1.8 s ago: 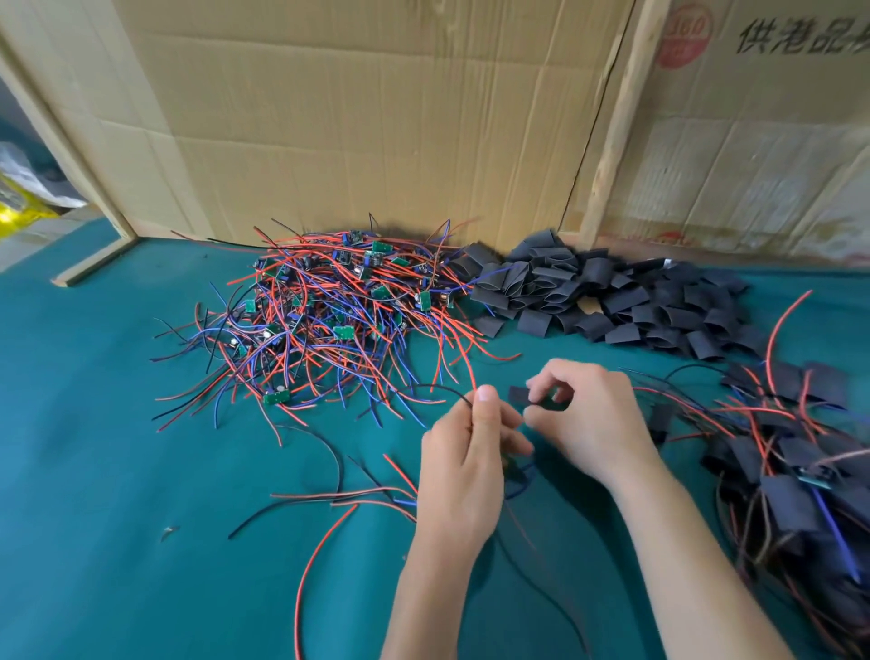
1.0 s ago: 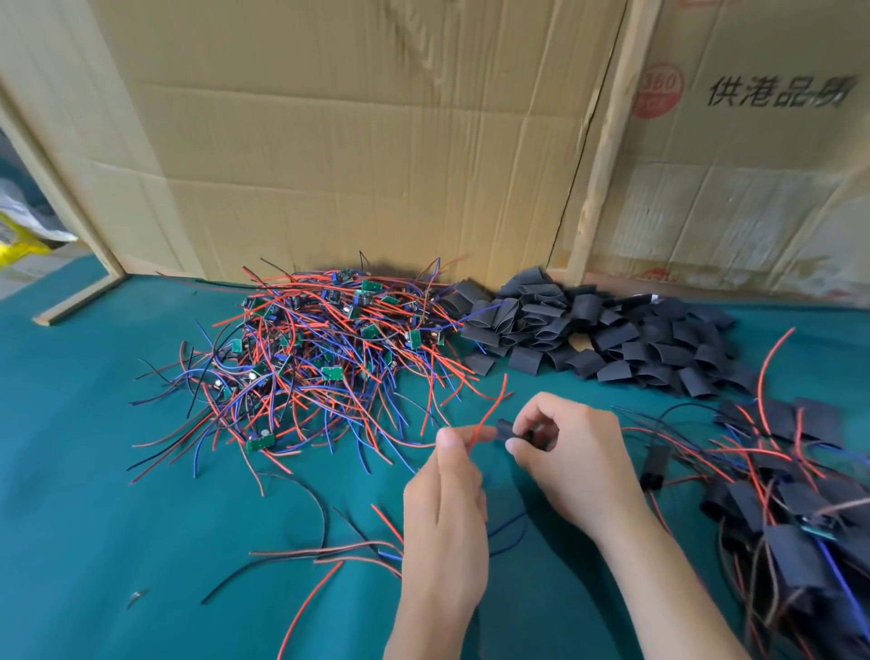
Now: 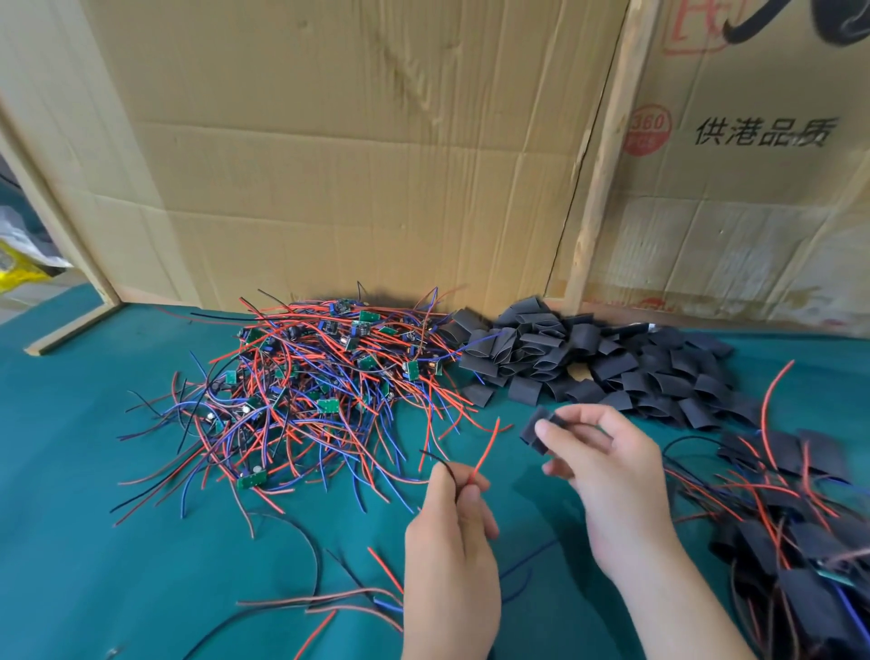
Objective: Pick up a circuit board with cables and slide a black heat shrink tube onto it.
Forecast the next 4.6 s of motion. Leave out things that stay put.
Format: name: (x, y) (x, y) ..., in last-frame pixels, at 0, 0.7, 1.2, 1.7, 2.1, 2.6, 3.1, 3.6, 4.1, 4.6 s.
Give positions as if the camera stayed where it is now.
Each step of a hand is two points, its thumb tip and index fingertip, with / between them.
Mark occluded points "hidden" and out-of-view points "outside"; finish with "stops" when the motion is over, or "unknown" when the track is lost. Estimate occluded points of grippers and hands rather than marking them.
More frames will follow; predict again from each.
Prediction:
circuit board with cables: (478, 504) (479, 489) (485, 481) (495, 483) (500, 482) (493, 482) (497, 484) (498, 485) (501, 486) (494, 507)
black heat shrink tube: (541, 430) (502, 425) (493, 423) (494, 432) (508, 425) (543, 403) (521, 427) (504, 432) (511, 452) (489, 488)
left hand: (464, 490)/(487, 496) (491, 484)/(498, 489) (497, 495)/(505, 476) (500, 491)/(517, 506) (507, 490)/(526, 483) (494, 487)/(514, 493) (499, 489)/(512, 511) (494, 499)/(512, 521) (499, 493)/(517, 513) (495, 507)/(500, 459)
right hand: (540, 428)/(553, 423) (502, 429)/(514, 418) (489, 425)/(512, 417) (485, 439)/(505, 412) (504, 431)/(518, 398) (542, 401)/(562, 383) (531, 427)/(536, 414) (514, 441)/(518, 415) (510, 458)/(516, 425) (484, 509)/(484, 426)

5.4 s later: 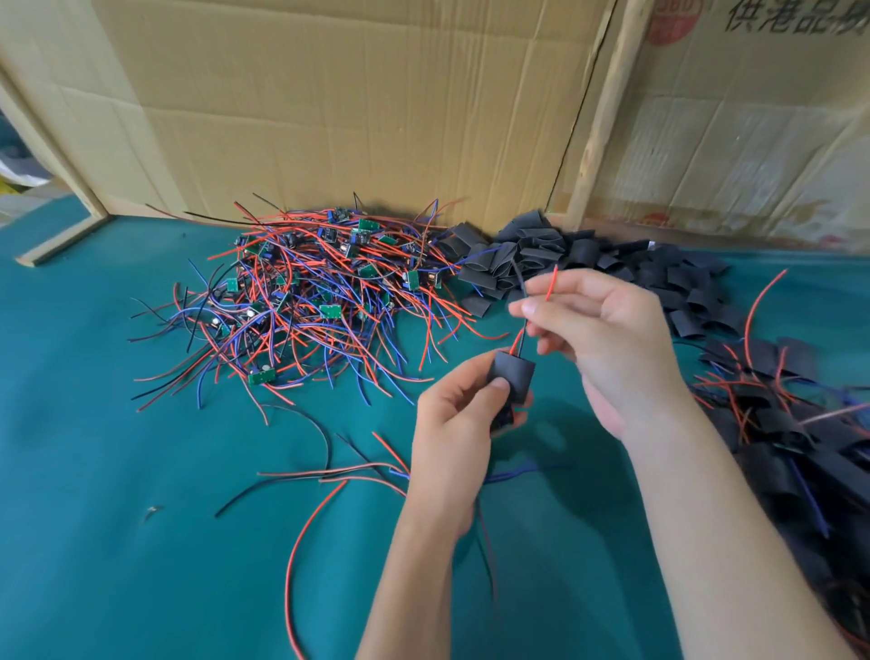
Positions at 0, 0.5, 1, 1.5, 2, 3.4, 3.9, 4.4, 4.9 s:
circuit board with cables: (503, 411) (520, 383) (505, 377) (514, 379) (510, 364) (524, 380) (748, 345) hidden hidden
black heat shrink tube: (511, 376) (536, 351) (520, 350) (531, 348) (527, 334) (529, 370) (745, 331) hidden hidden
left hand: (509, 385)/(538, 367) (511, 391)/(524, 375) (511, 394)/(505, 366) (515, 403)/(525, 376) (502, 376)/(521, 361) (514, 391)/(505, 382) (513, 386)/(527, 406) (515, 408)/(528, 406) (473, 406)/(487, 384)
right hand: (528, 312)/(529, 295) (563, 282)/(570, 257) (512, 340)/(517, 330) (527, 368)/(509, 325) (524, 357)/(531, 325) (516, 394)/(503, 362) (724, 323)/(680, 318) (554, 337)/(568, 344) (452, 316)/(454, 333)

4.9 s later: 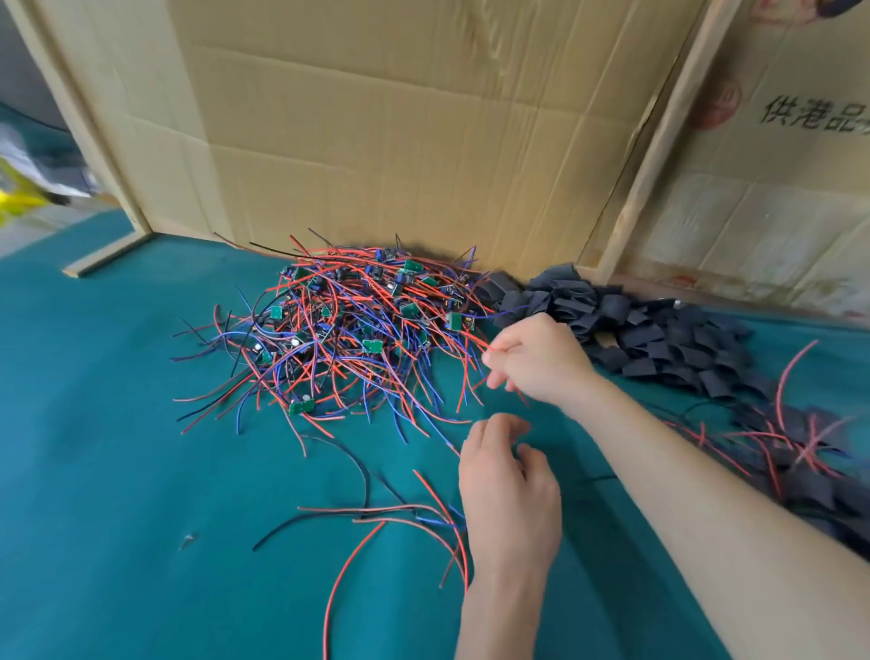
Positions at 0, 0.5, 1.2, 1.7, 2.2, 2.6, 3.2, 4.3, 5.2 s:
circuit board with cables: (454, 321) (502, 415) (523, 456) (547, 494) (557, 497) (566, 504) (566, 507) (572, 516) (595, 429)
black heat shrink tube: (559, 352) (559, 352) (553, 347) (583, 426) (568, 407) (628, 369) (621, 373) (645, 390) (604, 402)
left hand: (516, 451)/(531, 429) (480, 397)/(523, 408) (516, 423)/(520, 405) (523, 425)/(541, 418) (526, 431)/(546, 415) (544, 434)/(573, 420) (546, 439)/(574, 426) (561, 455)/(593, 450) (578, 444)/(561, 416)
right hand: (493, 358)/(494, 375) (556, 484)/(563, 505) (558, 358)/(552, 352) (562, 447)/(570, 422) (549, 413)/(557, 382) (639, 364)/(637, 364) (629, 366)/(623, 368) (648, 389)/(643, 367) (590, 403)/(597, 389)

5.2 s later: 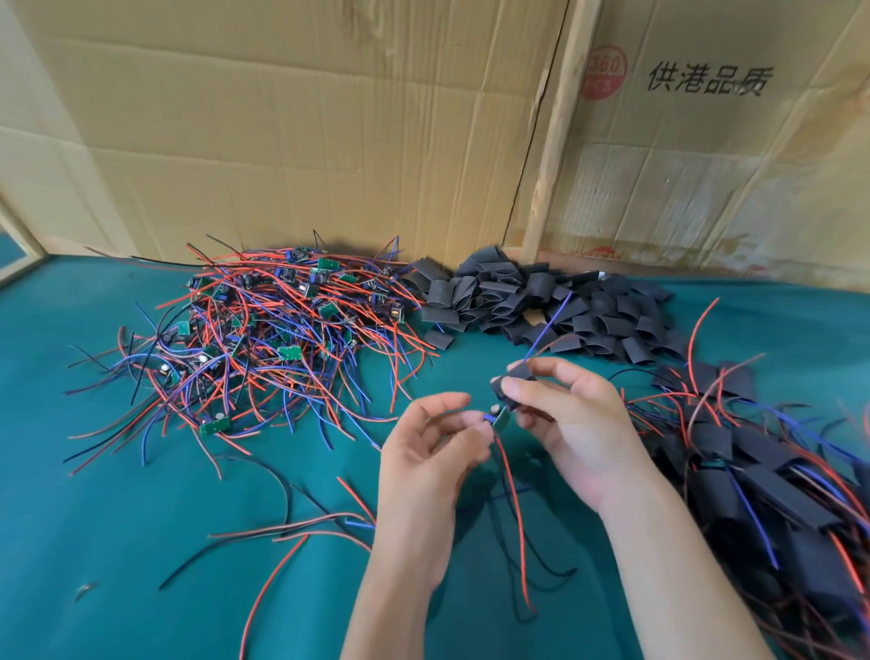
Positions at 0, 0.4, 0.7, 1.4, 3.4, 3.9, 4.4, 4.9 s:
black heat shrink tube: (514, 385) (511, 387) (513, 390) (495, 405) hidden hidden hidden hidden
circuit board with cables: (290, 352) (290, 352) (290, 352) (290, 352) (298, 330) (460, 438) (437, 445) (442, 460)
black heat shrink tube: (438, 339) (438, 339) (438, 339) (438, 339) (438, 339) (438, 339) (438, 340) (487, 341)
left hand: (488, 432)/(472, 405) (497, 430)/(485, 411) (482, 431)/(481, 411) (487, 433)/(471, 425) unknown
right hand: (501, 388)/(509, 372) (506, 385)/(506, 372) (511, 385)/(514, 379) (479, 406)/(478, 399) (283, 342)/(301, 328) (474, 459)/(464, 436) (440, 346)/(451, 332) (474, 332)/(476, 346)

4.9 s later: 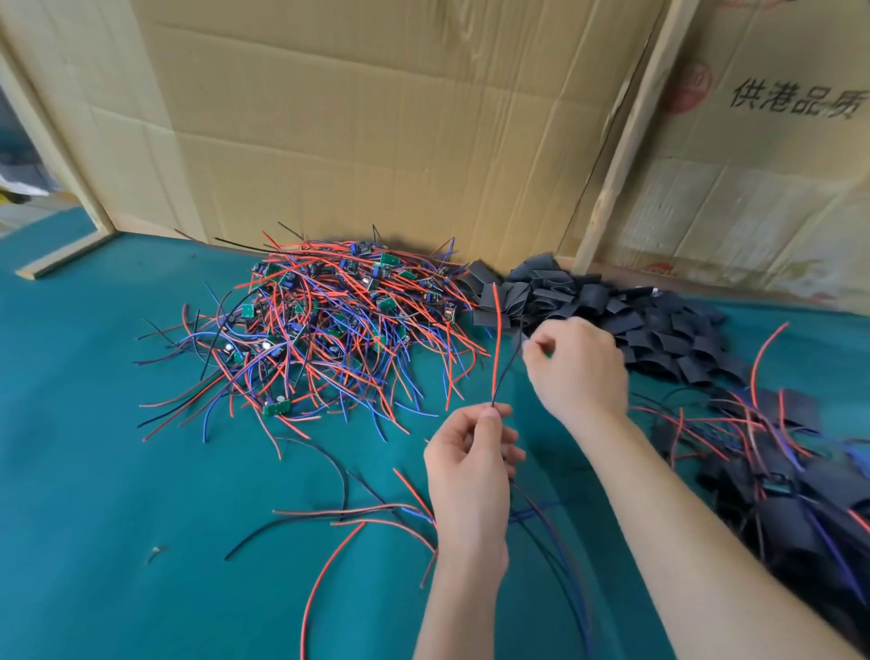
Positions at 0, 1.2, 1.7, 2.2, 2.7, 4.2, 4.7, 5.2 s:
circuit board with cables: (503, 463) (525, 479) (535, 488) (535, 486) (544, 496) (503, 465) (505, 475) (542, 429)
black heat shrink tube: (544, 348) (564, 398) (626, 351) (619, 351) (622, 325) (497, 424) (498, 436) (556, 408)
left hand: (486, 420)/(510, 418) (497, 430)/(526, 419) (510, 438)/(541, 428) (509, 437)/(539, 428) (520, 443)/(546, 438) (454, 391)/(480, 370) (458, 385)/(491, 373) (541, 438)/(515, 408)
right hand: (534, 338)/(534, 353) (556, 413)/(555, 386) (624, 350)/(630, 349) (618, 350)/(624, 354) (615, 326)/(624, 321) (488, 439)/(490, 413) (496, 439)/(495, 426) (550, 404)/(550, 386)

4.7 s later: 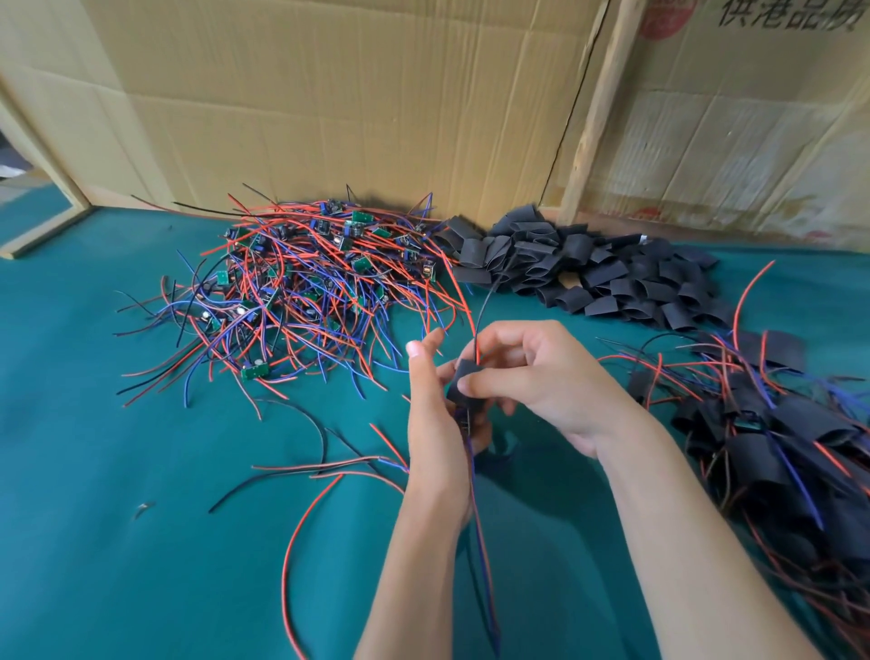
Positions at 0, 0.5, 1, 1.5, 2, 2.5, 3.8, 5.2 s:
circuit board with cables: (465, 419) (508, 375) (515, 372) (523, 373) (526, 376) (631, 384) hidden hidden
black heat shrink tube: (465, 385) (525, 356) (533, 350) (542, 355) (533, 367) (623, 370) hidden hidden
circuit board with cables: (430, 271) (430, 271) (430, 271) (430, 271) (430, 271) (430, 271) (430, 275) (489, 384)
left hand: (422, 336)/(460, 324) (512, 386)/(487, 358) (511, 386)/(490, 360) (517, 388)/(497, 370) (518, 384)/(498, 385) (494, 372)/(490, 387) (478, 382)/(484, 375) (478, 363)/(503, 367)
right hand: (463, 387)/(463, 375) (521, 353)/(519, 334) (533, 352)/(521, 331) (543, 357)/(529, 336) (522, 370)/(516, 345) (589, 347)/(592, 343) (444, 275)/(431, 274) (564, 299)/(577, 272)

